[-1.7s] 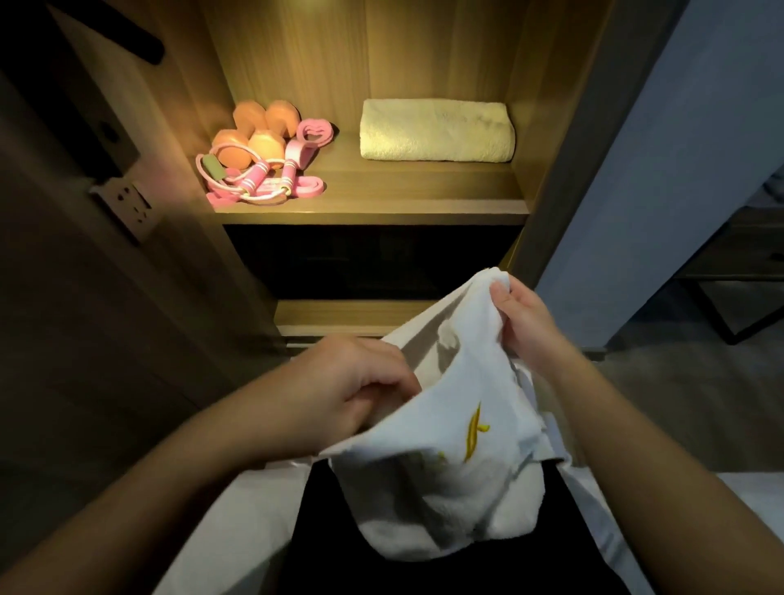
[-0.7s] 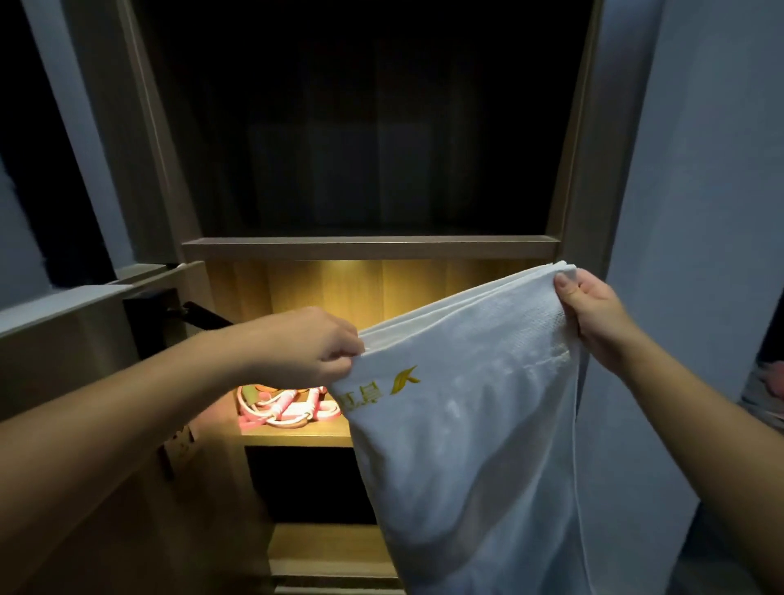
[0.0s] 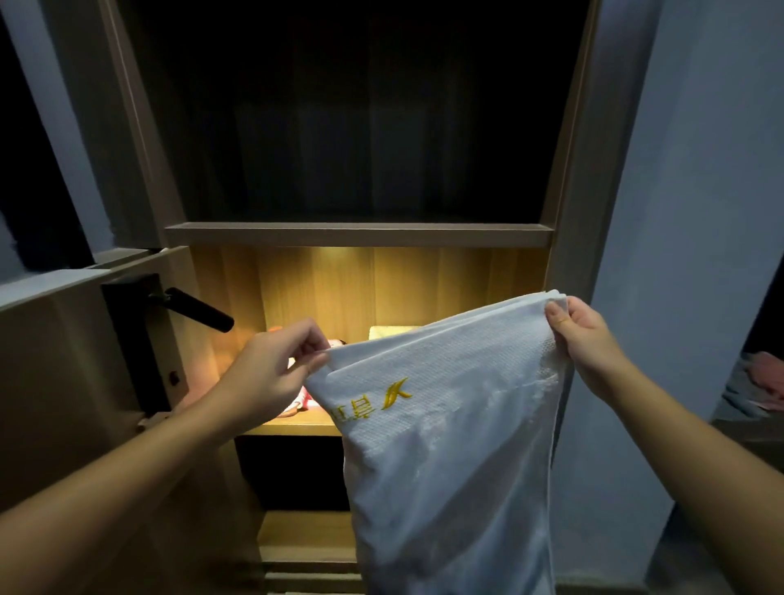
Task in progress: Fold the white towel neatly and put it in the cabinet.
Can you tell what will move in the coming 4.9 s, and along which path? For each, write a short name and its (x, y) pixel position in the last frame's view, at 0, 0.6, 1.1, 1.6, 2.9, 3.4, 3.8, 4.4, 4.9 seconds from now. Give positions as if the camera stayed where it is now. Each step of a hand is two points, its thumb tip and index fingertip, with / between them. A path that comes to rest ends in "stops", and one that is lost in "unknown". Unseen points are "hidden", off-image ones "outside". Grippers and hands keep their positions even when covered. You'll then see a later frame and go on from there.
white towel with gold logo: (451, 442) (467, 443) (489, 429) (512, 420) (432, 421) (467, 419) (459, 424) (417, 416) (422, 419)
left hand: (325, 360)/(326, 359) (345, 437)/(360, 426) (341, 382)/(348, 357) (367, 370)/(369, 376) (315, 308)/(313, 311) (329, 336)/(340, 341) (332, 348)/(324, 367) (308, 277)/(306, 275) (345, 280)/(339, 293)
right hand: (544, 302)/(534, 306) (527, 284)/(513, 288) (548, 274)/(529, 280) (564, 271)/(544, 278) (535, 286)/(537, 287) (534, 273)/(534, 275) (535, 279)/(534, 283) (528, 263)/(527, 267) (536, 275)/(533, 280)

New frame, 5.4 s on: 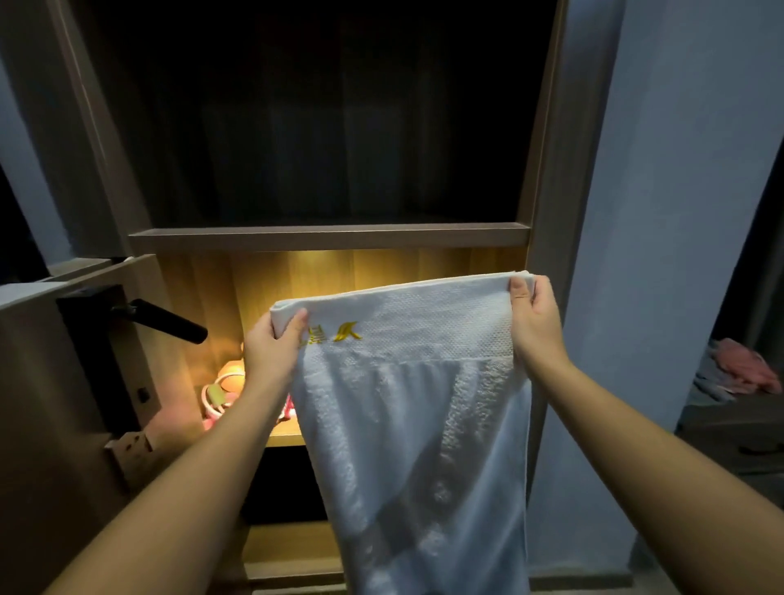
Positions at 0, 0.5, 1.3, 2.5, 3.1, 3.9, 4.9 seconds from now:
white towel with gold logo: (419, 423) (408, 432) (395, 401) (403, 423) (397, 356) outside outside
left hand: (303, 311)/(303, 314) (292, 287)/(297, 309) (292, 273)/(291, 292) (306, 316)/(311, 333) (294, 243)/(302, 260) (205, 444)/(256, 453) (296, 574)/outside
right hand: (516, 276)/(508, 284) (510, 278)/(505, 290) (486, 283)/(485, 290) (477, 313)/(480, 316) (486, 244)/(486, 257) (671, 421)/(658, 437) (557, 566)/(549, 572)

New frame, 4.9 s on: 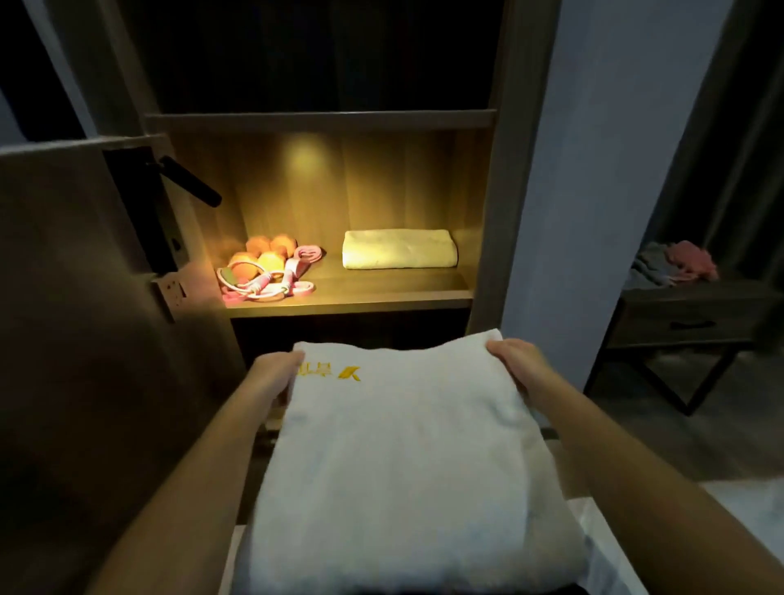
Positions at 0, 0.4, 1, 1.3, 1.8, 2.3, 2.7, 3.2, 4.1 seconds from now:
white towel with gold logo: (404, 472) (407, 490) (410, 472) (411, 490) (408, 483) (405, 480) (403, 480) (388, 345) (404, 377)
left hand: (304, 353)/(307, 372) (325, 393)/(316, 411) (312, 374)/(320, 380) (320, 383)/(328, 396) (322, 386)/(325, 398) (339, 383)/(338, 399) (336, 382)/(333, 396) (303, 266)/(304, 262) (297, 273)/(310, 275)
right hand: (487, 343)/(483, 351) (472, 390)/(480, 403) (483, 362)/(484, 365) (478, 377)/(477, 387) (470, 381)/(476, 392) (455, 393)/(461, 407) (456, 387)/(464, 399) (474, 269)/(473, 261) (496, 267)/(491, 281)

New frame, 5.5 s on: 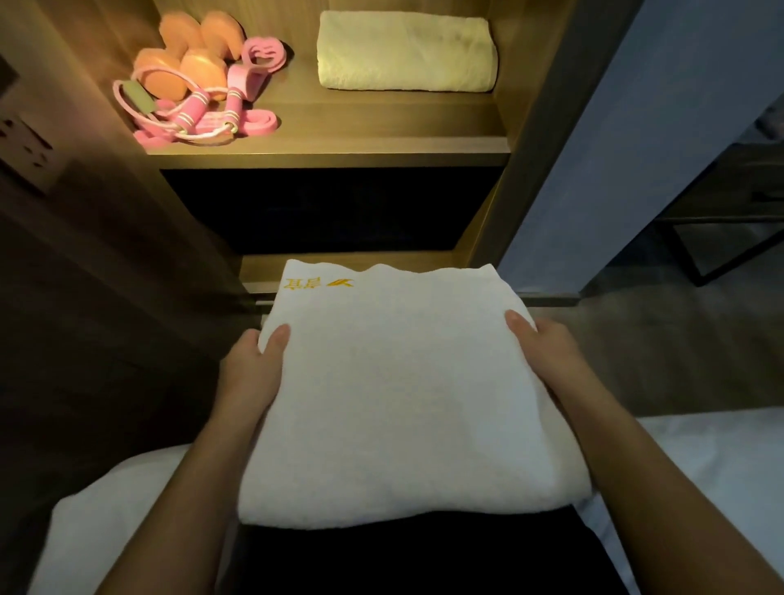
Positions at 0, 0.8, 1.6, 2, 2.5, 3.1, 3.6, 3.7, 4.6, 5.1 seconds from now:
white towel with gold logo: (404, 399) (399, 356) (400, 388) (403, 380) (405, 423) (402, 426) stops
left hand: (281, 323)/(277, 340) (296, 335)/(291, 345) (282, 390)/(285, 398) (283, 310)/(278, 338) (281, 313)/(293, 345) (375, 302)/(359, 279) (327, 307)/(306, 295) (309, 307)/(290, 314) (377, 300)/(360, 279) (324, 285)/(317, 263)
right hand: (510, 309)/(512, 326) (493, 323)/(492, 336) (518, 368)/(516, 387) (507, 303)/(504, 327) (506, 304)/(499, 333) (413, 303)/(423, 274) (457, 299)/(476, 290) (473, 297)/(485, 301) (417, 301)/(430, 276) (457, 285)/(465, 264)

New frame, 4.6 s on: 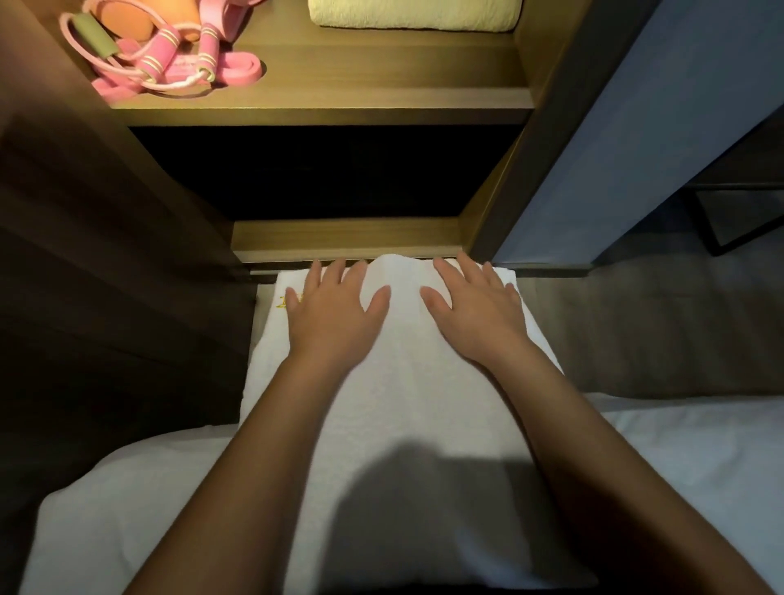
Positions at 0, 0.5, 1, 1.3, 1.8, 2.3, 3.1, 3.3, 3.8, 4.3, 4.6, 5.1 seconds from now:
white towel with gold logo: (407, 427) (408, 425) (409, 427) (408, 428) (405, 423) (402, 421) (406, 422) (405, 411) (403, 401) (402, 408) (409, 406) (404, 449)
left hand: (379, 284)/(360, 258) (320, 266)/(311, 240) (380, 287)/(364, 267) (311, 272)/(311, 307) (287, 262)/(280, 283) (339, 282)/(316, 250) (271, 353)/(274, 378) (253, 334)/(252, 347) (266, 371)/(267, 382) (250, 424)/(246, 432) (259, 415)/(250, 416) (335, 562)/(330, 481)
right hand: (425, 285)/(438, 255) (469, 268)/(478, 242) (442, 285)/(456, 262) (493, 272)/(485, 301) (506, 265)/(522, 266) (449, 279)/(466, 243) (525, 342)/(520, 362) (540, 325)/(540, 335) (532, 356)/(531, 370) (551, 410)/(554, 419) (555, 405)/(557, 409) (513, 540)/(509, 443)

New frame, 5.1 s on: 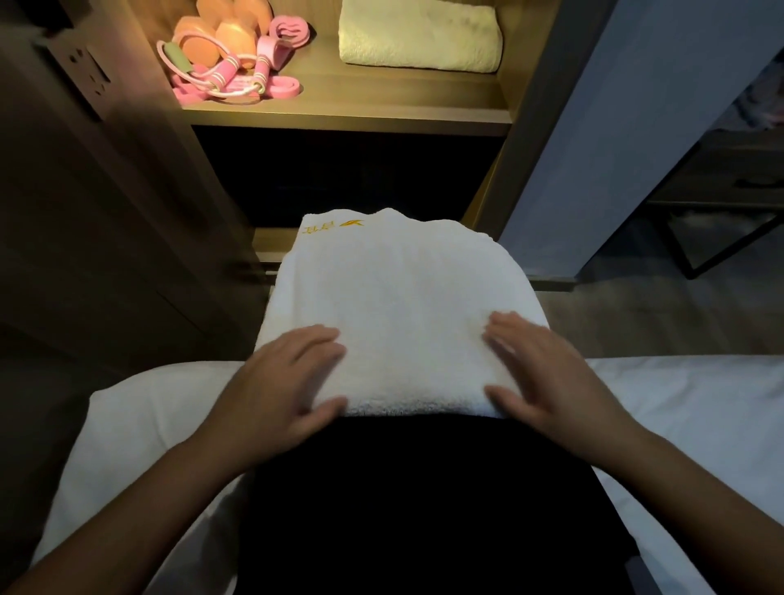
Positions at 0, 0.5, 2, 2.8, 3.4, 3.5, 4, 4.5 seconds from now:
white towel with gold logo: (402, 319) (405, 312) (406, 310) (406, 265) (407, 256) (405, 253) (408, 251) (408, 245)
left hand: (345, 397)/(342, 348) (323, 379)/(346, 355) (290, 258)/(278, 280) (391, 232)/(381, 208) (373, 240)/(374, 235) (389, 270)/(380, 237) (364, 308)/(375, 257) (400, 266)/(411, 239)
right hand: (485, 386)/(484, 325) (516, 369)/(486, 366) (522, 264)/(511, 288) (437, 234)/(438, 211) (441, 236)/(441, 225) (424, 266)/(429, 232) (445, 300)/(438, 251) (449, 300)/(445, 233)

